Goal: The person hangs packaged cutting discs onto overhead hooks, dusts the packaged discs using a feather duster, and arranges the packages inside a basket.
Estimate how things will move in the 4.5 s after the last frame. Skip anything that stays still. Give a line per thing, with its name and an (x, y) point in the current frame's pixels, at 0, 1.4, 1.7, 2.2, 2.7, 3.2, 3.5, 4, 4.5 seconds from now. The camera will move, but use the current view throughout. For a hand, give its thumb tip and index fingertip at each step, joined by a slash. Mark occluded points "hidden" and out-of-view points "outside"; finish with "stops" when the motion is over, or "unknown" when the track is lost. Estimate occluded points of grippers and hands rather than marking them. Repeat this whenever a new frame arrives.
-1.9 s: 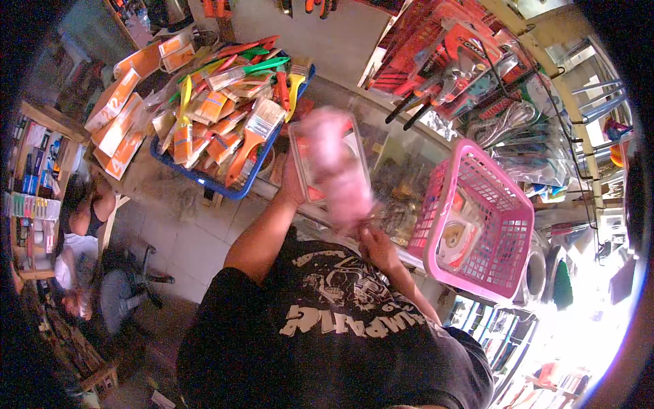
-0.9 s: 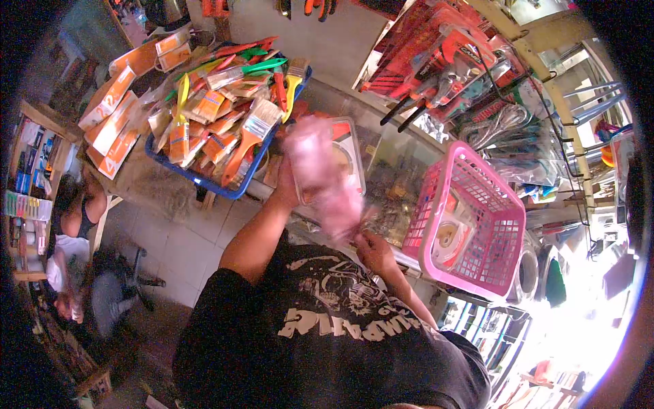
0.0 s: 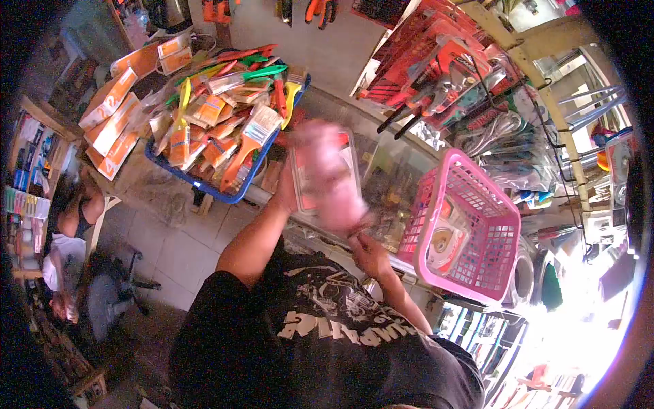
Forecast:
pink feather duster: (331, 182) (340, 183) (356, 176) (350, 172) (341, 177) (330, 182) (346, 179) (337, 180) (324, 184)
left hand: (306, 143)/(332, 143) (308, 155)/(327, 143) (295, 144)/(327, 138) (293, 142)/(324, 135) (296, 140)/(332, 137) (306, 147)/(327, 126) (306, 155)/(330, 143) (295, 158)/(320, 143) (300, 138)/(336, 136)

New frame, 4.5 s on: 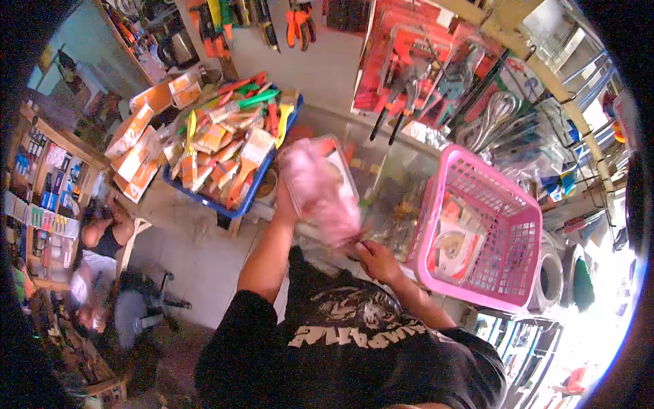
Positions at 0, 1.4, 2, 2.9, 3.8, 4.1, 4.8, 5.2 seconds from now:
pink feather duster: (322, 196) (353, 202) (344, 202) (338, 202) (343, 201) (325, 213) (356, 197) (325, 216)
packaged Makita cutting disc: (321, 176) (330, 193) (330, 193) (330, 189) (331, 195) (333, 192) (327, 193) (338, 192)
left hand: (288, 154)/(322, 148) (302, 173)/(330, 162) (300, 176)/(330, 166) (304, 174)/(328, 164) (305, 178)/(332, 170) (300, 179)/(323, 169) stops
right hand: (357, 244)/(362, 255) (369, 259)/(372, 269) (365, 258)/(367, 262) (364, 255)/(367, 260) (363, 258)/(364, 262) (363, 257)/(366, 267) (368, 257)/(369, 258) (365, 263)/(368, 257)

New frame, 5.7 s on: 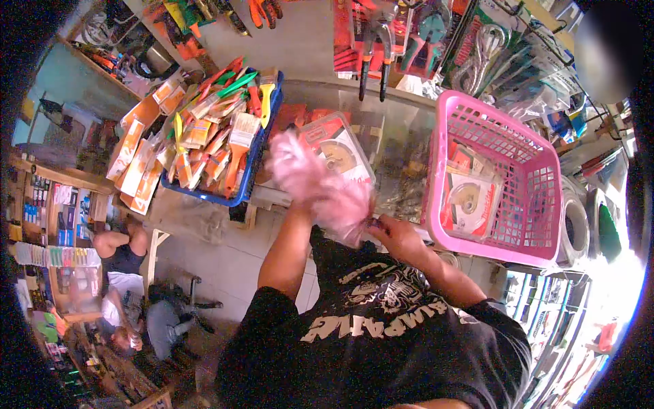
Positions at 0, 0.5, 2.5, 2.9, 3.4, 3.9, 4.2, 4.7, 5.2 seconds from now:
pink feather duster: (322, 188) (317, 185) (348, 158) (315, 187) (317, 185) (337, 170) (315, 186) (333, 170) (342, 162)
packaged Makita cutting disc: (332, 158) (332, 159) (304, 165) (330, 162) (320, 160) (297, 161) (308, 158) (297, 163) (312, 160)
left hand: (293, 150)/(318, 134) (300, 148)/(322, 135) (283, 151)/(305, 142) (323, 168)/(331, 158) (297, 153)/(325, 145) (274, 144)/(301, 134) (279, 146)/(307, 136) (277, 144)/(307, 137) (289, 149)/(311, 139)
right hand: (374, 223)/(384, 221) (371, 221)/(380, 220) (356, 225)/(367, 228) stops

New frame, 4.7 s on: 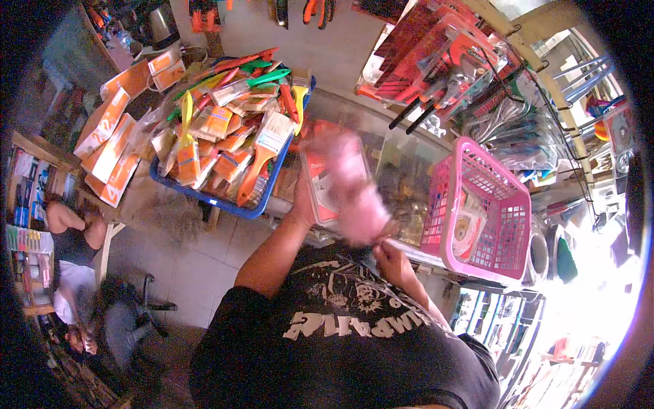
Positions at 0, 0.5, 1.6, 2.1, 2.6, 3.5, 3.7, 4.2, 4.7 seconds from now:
pink feather duster: (352, 190) (362, 184) (343, 198) (357, 190) (363, 186) (336, 206) (351, 196) (389, 204) (390, 201)
packaged Makita cutting disc: (335, 181) (338, 178) (343, 180) (338, 181) (338, 179) (350, 177) (343, 182) (351, 179) (353, 138)
left hand: (316, 158)/(350, 157) (314, 162)/(340, 156) (315, 160)/(340, 159) (348, 185)/(341, 154) (313, 152)/(349, 149) (340, 171)/(361, 154) (315, 156)/(352, 155) (321, 162)/(349, 159) (359, 158)/(345, 149)
right hand: (378, 245)/(380, 251) (377, 246)/(379, 247) (375, 245)/(377, 250) (379, 242)/(379, 249) (378, 244)/(377, 250) (379, 245)/(380, 254) (378, 247)/(377, 253) (402, 250)/(396, 266) (404, 256)/(394, 268)

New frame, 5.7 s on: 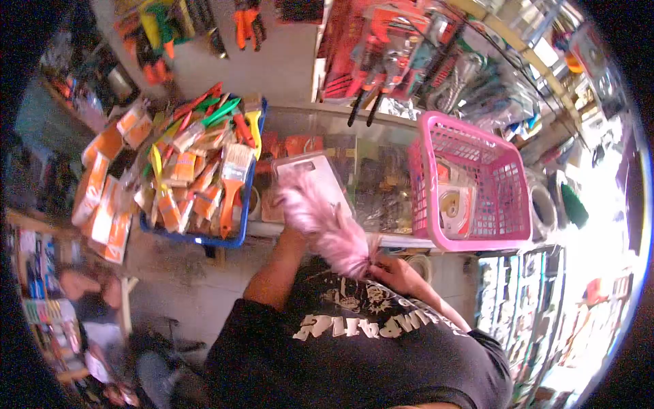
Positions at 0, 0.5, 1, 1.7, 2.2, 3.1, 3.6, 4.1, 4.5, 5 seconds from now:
pink feather duster: (325, 225) (340, 195) (340, 192) (343, 183) (326, 206) (346, 181) (352, 177) (353, 173) (318, 212) (335, 192)
left hand: (293, 184)/(322, 176) (294, 182)/(314, 169) (283, 178)/(319, 166) (289, 186)/(308, 169) (285, 179)/(312, 165) (285, 176)/(314, 161) (287, 177)/(312, 163) (287, 174)/(315, 161) (297, 183)/(307, 162) (290, 172)/(315, 160)
right hand: (375, 266)/(374, 263) (372, 245)/(378, 255) (374, 250)/(377, 259) (378, 239)/(378, 251) (374, 241)/(381, 250) (375, 241)/(380, 247) (372, 239)/(377, 248) (370, 238)/(375, 245) (367, 249)/(374, 250) (370, 240)/(375, 243)

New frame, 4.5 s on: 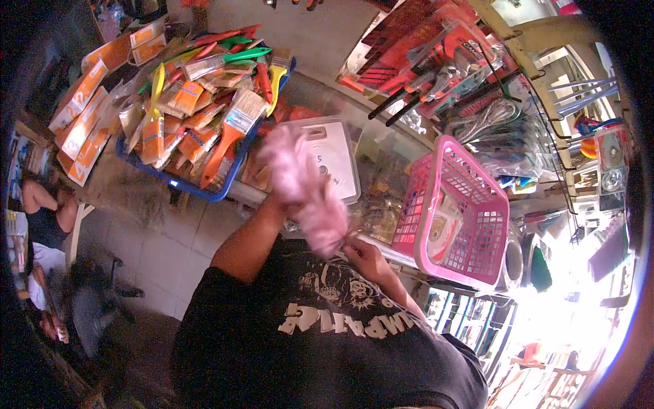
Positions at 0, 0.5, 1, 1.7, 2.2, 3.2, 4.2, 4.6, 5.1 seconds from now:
pink feather duster: (308, 192) (332, 178) (338, 171) (347, 173) (313, 193) (318, 190) (347, 181) (320, 199) (309, 205)
packaged Makita cutting disc: (321, 163) (317, 165) (313, 166) (313, 166) (323, 162) (320, 172) (310, 174) (325, 173) (326, 168)
left hand: (299, 156)/(315, 138) (299, 142)/(329, 139) (299, 140)/(334, 137) (297, 147)/(327, 142) (295, 146)/(326, 141) (316, 172)/(317, 143) (288, 157)/(318, 154) (300, 151)/(333, 150) (305, 170)/(319, 145)
right hand: (347, 246)/(351, 249) (353, 238)/(355, 242) (350, 236)/(349, 241) (354, 237)/(354, 242) (351, 242)/(350, 242) (353, 245)/(353, 248) (356, 246)/(357, 250) (356, 251)/(355, 255) (354, 258)/(353, 253)

